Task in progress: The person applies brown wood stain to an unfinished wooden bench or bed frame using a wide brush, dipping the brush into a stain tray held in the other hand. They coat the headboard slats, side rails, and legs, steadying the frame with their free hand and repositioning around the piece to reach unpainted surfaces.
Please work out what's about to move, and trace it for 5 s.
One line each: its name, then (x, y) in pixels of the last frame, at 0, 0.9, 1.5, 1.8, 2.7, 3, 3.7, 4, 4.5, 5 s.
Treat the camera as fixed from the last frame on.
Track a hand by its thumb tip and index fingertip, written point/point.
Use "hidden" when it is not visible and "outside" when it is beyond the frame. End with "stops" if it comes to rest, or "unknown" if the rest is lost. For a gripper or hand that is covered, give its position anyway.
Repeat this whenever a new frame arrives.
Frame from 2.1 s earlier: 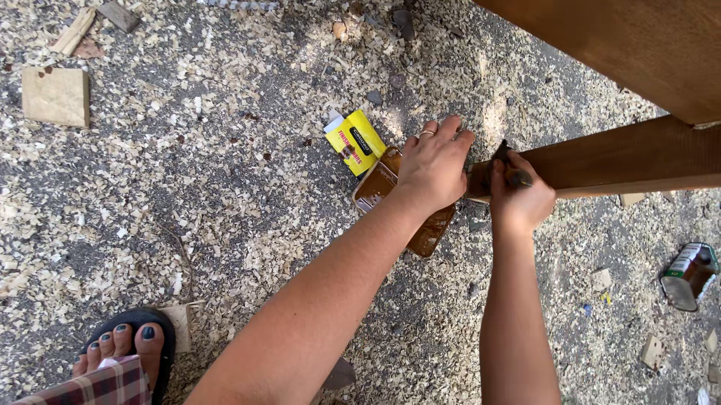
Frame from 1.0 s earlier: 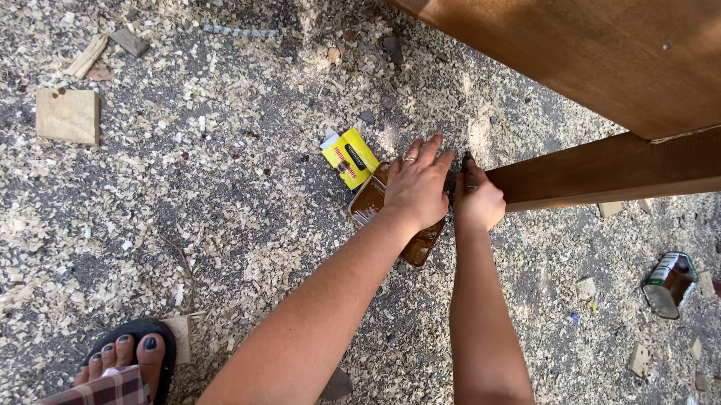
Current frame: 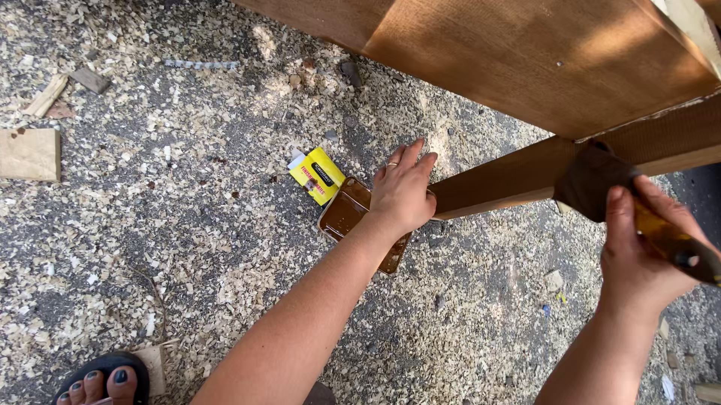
cloth-wrapped brush with yellow and black handle: (633, 210) (712, 168) (596, 186) (535, 195) outside (614, 168) (377, 174) (520, 192) (383, 140) (373, 148)
left hand: (424, 200)/(430, 153) (457, 210)/(460, 186) (442, 209)/(443, 183) (418, 197)/(418, 172) (457, 209)/(459, 187) (435, 192)/(438, 169) (342, 157)/(345, 138) (333, 156)/(335, 137) (361, 163)/(360, 149) (368, 163)/(374, 143)
right hand: (598, 199)/(614, 194) (693, 148)/(704, 147) (617, 167)/(631, 164) (541, 181)/(558, 175) outside (624, 148)/(639, 146) (378, 158)/(391, 149) (519, 169)/(533, 169) (376, 136)/(395, 127) (363, 125)/(376, 113)

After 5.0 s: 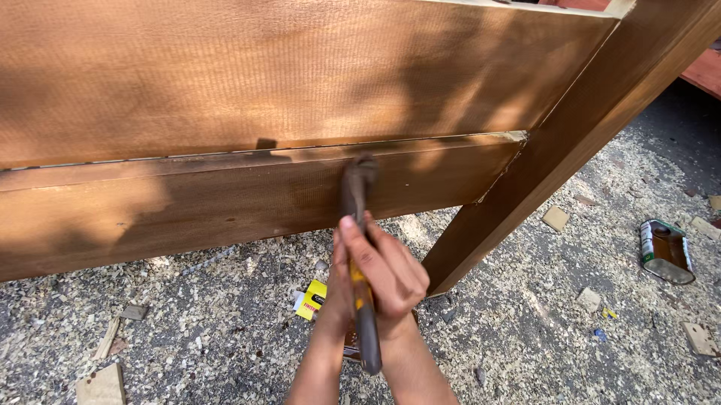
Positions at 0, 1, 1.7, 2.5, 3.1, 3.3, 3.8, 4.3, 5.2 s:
cloth-wrapped brush with yellow and black handle: (358, 259) (459, 251) (443, 303) (490, 385) (667, 360) (686, 269) (599, 172) outside outside
rectangular plastic stain tray: (356, 344) (356, 344) (374, 329) (407, 374) outside hidden hidden hidden hidden
left hand: (375, 260)/(373, 241) (380, 271)/(375, 250) (331, 307)/(321, 297) outside (387, 363)/(368, 308) (389, 321)/(368, 263) (277, 258)/(257, 196) outside unknown
right hand: (344, 244)/(347, 234) (443, 235)/(455, 229) (428, 296)/(431, 289) (469, 377)/(473, 362) (659, 332)/(632, 322) (702, 250)/(649, 241) (637, 121)/(569, 136) outside outside

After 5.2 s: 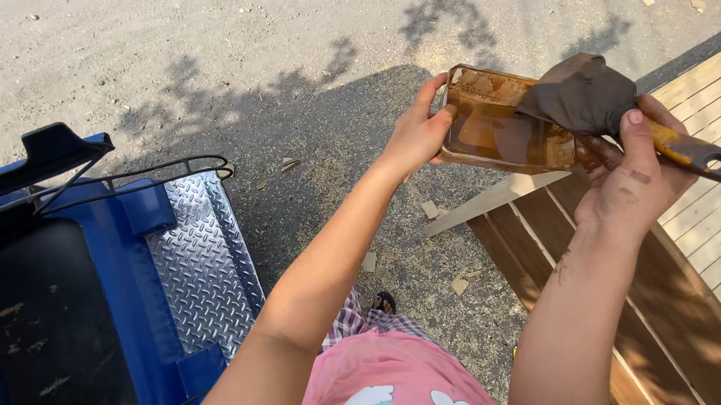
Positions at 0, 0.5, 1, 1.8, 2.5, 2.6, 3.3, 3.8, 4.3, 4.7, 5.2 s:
cloth-wrapped brush with yellow and black handle: (631, 124) (591, 186) (507, 231) (495, 248) (533, 252) (540, 249) (548, 231) (538, 230) (590, 241) (636, 206) (623, 218)
rectangular plastic stain tray: (509, 121) (489, 134) (458, 182) (461, 202) (478, 209) (487, 215) (493, 207) (517, 209) (570, 197) (580, 181) (547, 194)
left hand: (451, 109)/(446, 72) (433, 113)/(450, 80) (409, 154)/(432, 128) (428, 166)/(453, 152) (449, 176)/(472, 160) (452, 177)/(475, 160) (463, 168)/(490, 151) (487, 169)/(511, 153) (551, 157)/(571, 144) (559, 138)/(577, 121) (529, 152)/(548, 137)
right hand: (631, 119)/(650, 103) (593, 168)/(609, 167) (504, 220)/(524, 222) (491, 243)/(505, 245) (528, 240)/(537, 246) (540, 236)/(545, 246) (545, 218)/(556, 225) (521, 228)/(542, 218) (576, 235)/(599, 208) (638, 211)/(657, 181) (626, 214)/(640, 192)

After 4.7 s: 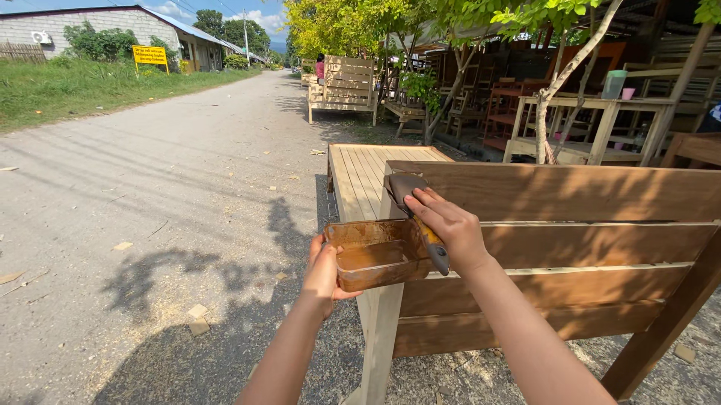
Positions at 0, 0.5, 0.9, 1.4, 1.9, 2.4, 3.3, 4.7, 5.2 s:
cloth-wrapped brush with yellow and black handle: (421, 219) (430, 226) (437, 220) (439, 227) (416, 289) (421, 248) (484, 226) (433, 291) (444, 288)
rectangular plastic stain tray: (377, 254) (376, 281) (373, 281) (384, 294) (389, 341) (389, 351) (381, 339) (381, 345) (393, 332)
left hand: (336, 246)/(329, 233) (333, 271)/(327, 256) (331, 272)/(329, 256) (346, 285)/(343, 270) (348, 341)/(342, 320) (345, 353)/(334, 332) (328, 336)/(326, 318) (330, 341)/(326, 319) (339, 330)/(331, 309)
right hand: (424, 222)/(410, 198) (426, 225)/(417, 205) (426, 220)/(421, 201) (434, 232)/(421, 210) (415, 293)/(399, 274) (422, 243)/(412, 222) (466, 227)/(476, 207) (420, 293)/(416, 270) (430, 300)/(421, 277)

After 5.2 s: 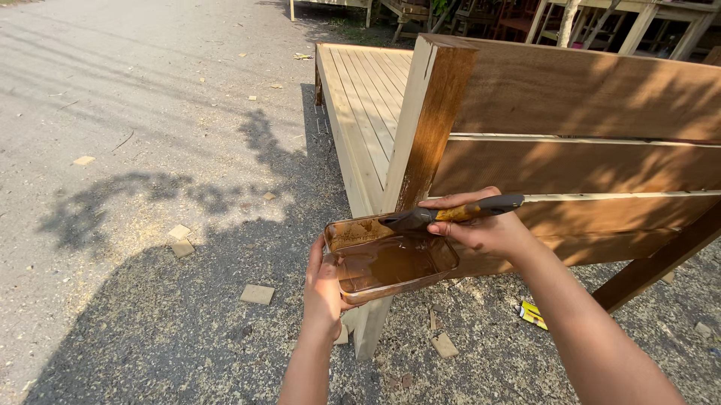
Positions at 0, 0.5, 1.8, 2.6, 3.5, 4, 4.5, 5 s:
cloth-wrapped brush with yellow and black handle: (448, 214) (468, 152) (532, 13) (442, 245) (455, 177) (440, 196) (422, 237) (468, 183)
rectangular plastic stain tray: (390, 256) (395, 259) (385, 260) (381, 268) (385, 281) (385, 288) (385, 289) (382, 295)
left hand: (334, 255)/(325, 233) (347, 255)/(336, 236) (337, 264)/(327, 244) (330, 268)/(320, 248) (336, 275)/(333, 258) (337, 289)/(334, 267) (337, 290)/(333, 269) (334, 293)/(330, 272)
right hand: (432, 226)/(424, 202) (454, 167)/(446, 141) (491, 32)/outside (434, 246)/(419, 224) (436, 190)/(430, 170) (429, 211)/(419, 189) (415, 246)/(402, 225) (449, 192)/(442, 167)

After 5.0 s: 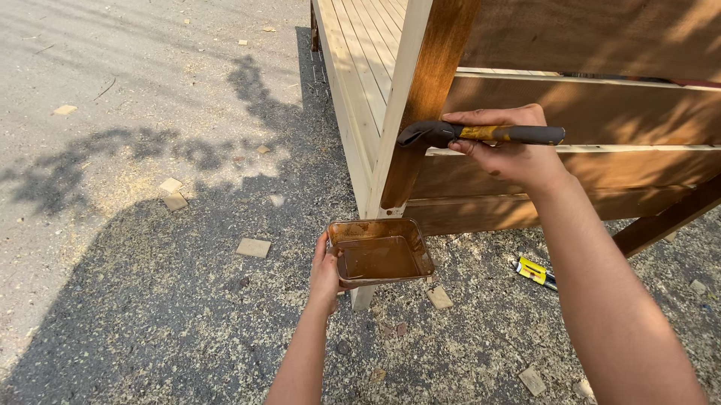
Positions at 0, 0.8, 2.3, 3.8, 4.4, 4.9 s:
cloth-wrapped brush with yellow and black handle: (473, 134) (451, 145) (430, 202) (445, 294) (380, 355) (381, 340)
rectangular plastic stain tray: (380, 251) (379, 262) (382, 283) (383, 330) (374, 359) (366, 359)
left hand: (332, 249)/(328, 228) (328, 258)/(327, 238) (335, 291)/(331, 264) (335, 335)/(336, 307) (332, 360)/(334, 347) (334, 359)/(324, 347)
right hand: (452, 144)/(446, 116) (440, 160)/(425, 136) (422, 214)/(409, 194) (426, 301)/(421, 279) (383, 361)/(370, 339) (383, 341)/(372, 325)

